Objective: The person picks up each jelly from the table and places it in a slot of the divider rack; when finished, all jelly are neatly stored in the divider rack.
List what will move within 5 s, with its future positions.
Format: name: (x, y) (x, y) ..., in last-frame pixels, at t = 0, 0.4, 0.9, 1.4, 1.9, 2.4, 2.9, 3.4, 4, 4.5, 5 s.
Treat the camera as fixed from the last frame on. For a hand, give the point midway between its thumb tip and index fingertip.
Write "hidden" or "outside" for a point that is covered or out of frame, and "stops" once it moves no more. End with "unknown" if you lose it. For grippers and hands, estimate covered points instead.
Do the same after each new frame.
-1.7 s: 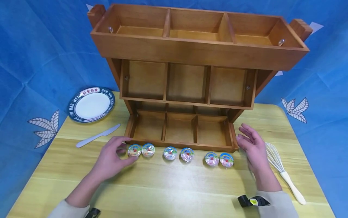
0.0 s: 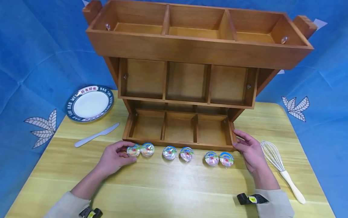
orange jelly cup: (133, 150) (133, 151) (133, 152) (137, 146) (142, 134) (146, 126) (153, 120) (156, 119) stops
left hand: (137, 152) (137, 152) (137, 153) (141, 147) (144, 135) (149, 126) (155, 121) (159, 120) (159, 120) (159, 120) (155, 119)

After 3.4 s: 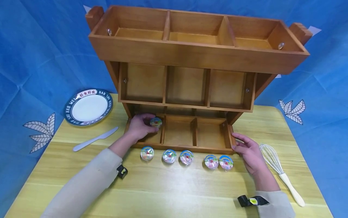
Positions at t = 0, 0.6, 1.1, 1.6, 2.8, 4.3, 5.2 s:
left hand: (158, 123) (159, 123) (158, 123) (155, 122) (139, 145) (149, 158) (153, 157)

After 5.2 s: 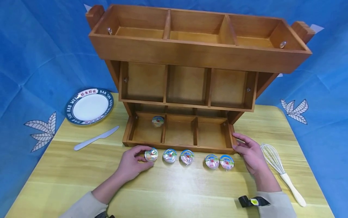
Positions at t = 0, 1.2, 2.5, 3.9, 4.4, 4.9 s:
orange jelly cup: (151, 155) (149, 147) (154, 130) (156, 134) stops
left hand: (154, 156) (152, 148) (157, 132) (159, 134) (156, 131) (154, 130)

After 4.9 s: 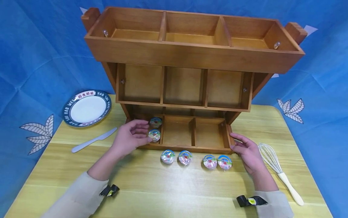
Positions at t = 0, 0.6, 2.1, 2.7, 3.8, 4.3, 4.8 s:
purple jelly cup: (168, 157) (168, 157) (168, 157) (166, 158) (173, 139) (181, 130) (186, 126)
left hand: (151, 131) (158, 150) (171, 159) (169, 160) (176, 141) (184, 132) (189, 127)

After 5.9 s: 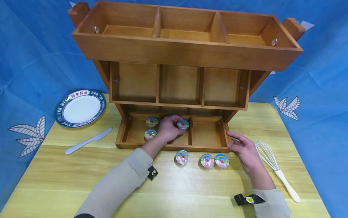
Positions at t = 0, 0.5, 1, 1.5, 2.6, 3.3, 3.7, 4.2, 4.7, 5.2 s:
left hand: (185, 126) (185, 125) (184, 124) (177, 125) (173, 158) (181, 157) (184, 159) (185, 159) (184, 159) (185, 163)

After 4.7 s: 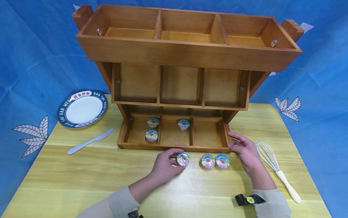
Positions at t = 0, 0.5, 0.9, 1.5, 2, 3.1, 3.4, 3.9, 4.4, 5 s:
purple jelly cup: (183, 159) (184, 162) (183, 151) (183, 136) stops
left hand: (185, 159) (185, 163) (185, 153) (185, 138) (186, 137) (187, 137) (186, 136) (186, 135) (199, 149) (206, 164)

